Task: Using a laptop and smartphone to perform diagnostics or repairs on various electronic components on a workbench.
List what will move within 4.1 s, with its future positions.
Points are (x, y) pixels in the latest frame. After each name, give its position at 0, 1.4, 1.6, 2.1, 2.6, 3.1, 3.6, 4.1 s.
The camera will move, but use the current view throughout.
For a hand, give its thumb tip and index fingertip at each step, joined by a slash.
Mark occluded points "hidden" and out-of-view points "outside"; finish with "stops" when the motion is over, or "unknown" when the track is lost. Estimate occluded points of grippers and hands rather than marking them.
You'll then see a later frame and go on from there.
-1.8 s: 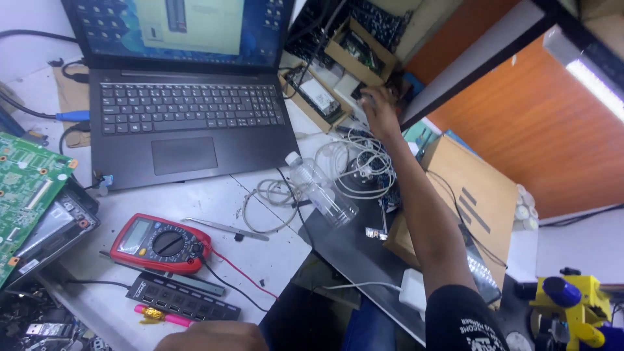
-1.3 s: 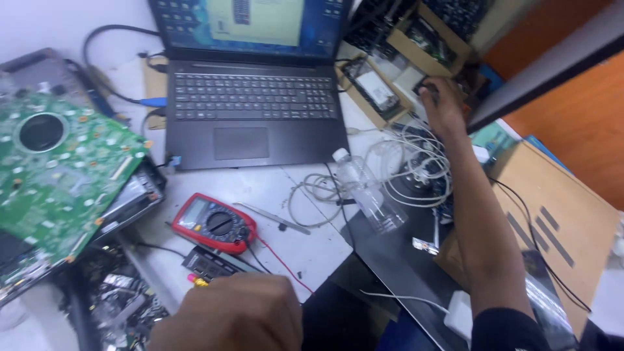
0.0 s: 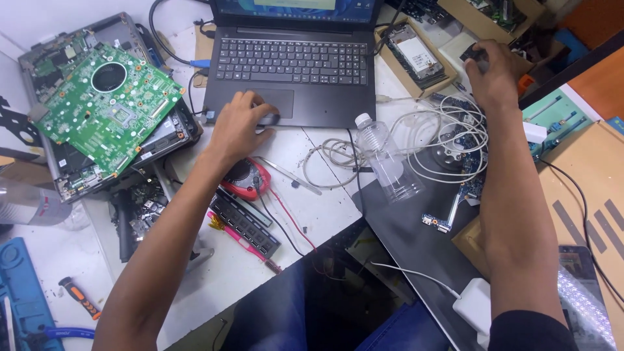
left hand: (274, 131)/(275, 113) (270, 127)/(258, 93) (269, 127)/(259, 101) (271, 127)/(258, 102) (270, 127)/(254, 107) (270, 127)/(257, 102) (270, 127)/(261, 93) (269, 128)/(258, 103)

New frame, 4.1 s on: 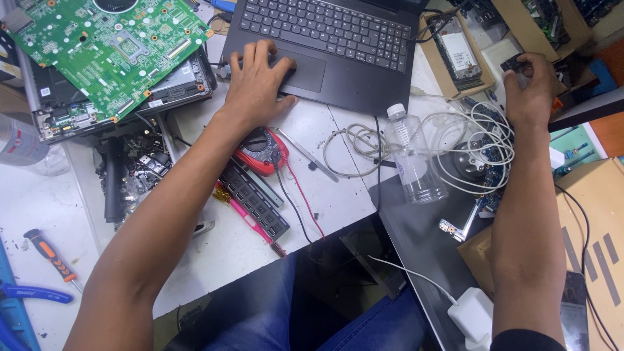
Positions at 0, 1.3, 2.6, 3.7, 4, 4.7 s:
left hand: (295, 100)/(289, 68) (294, 99)/(292, 57) (294, 97)/(292, 52) (299, 104)/(320, 85) (299, 104)/(317, 73) (297, 102)/(305, 80)

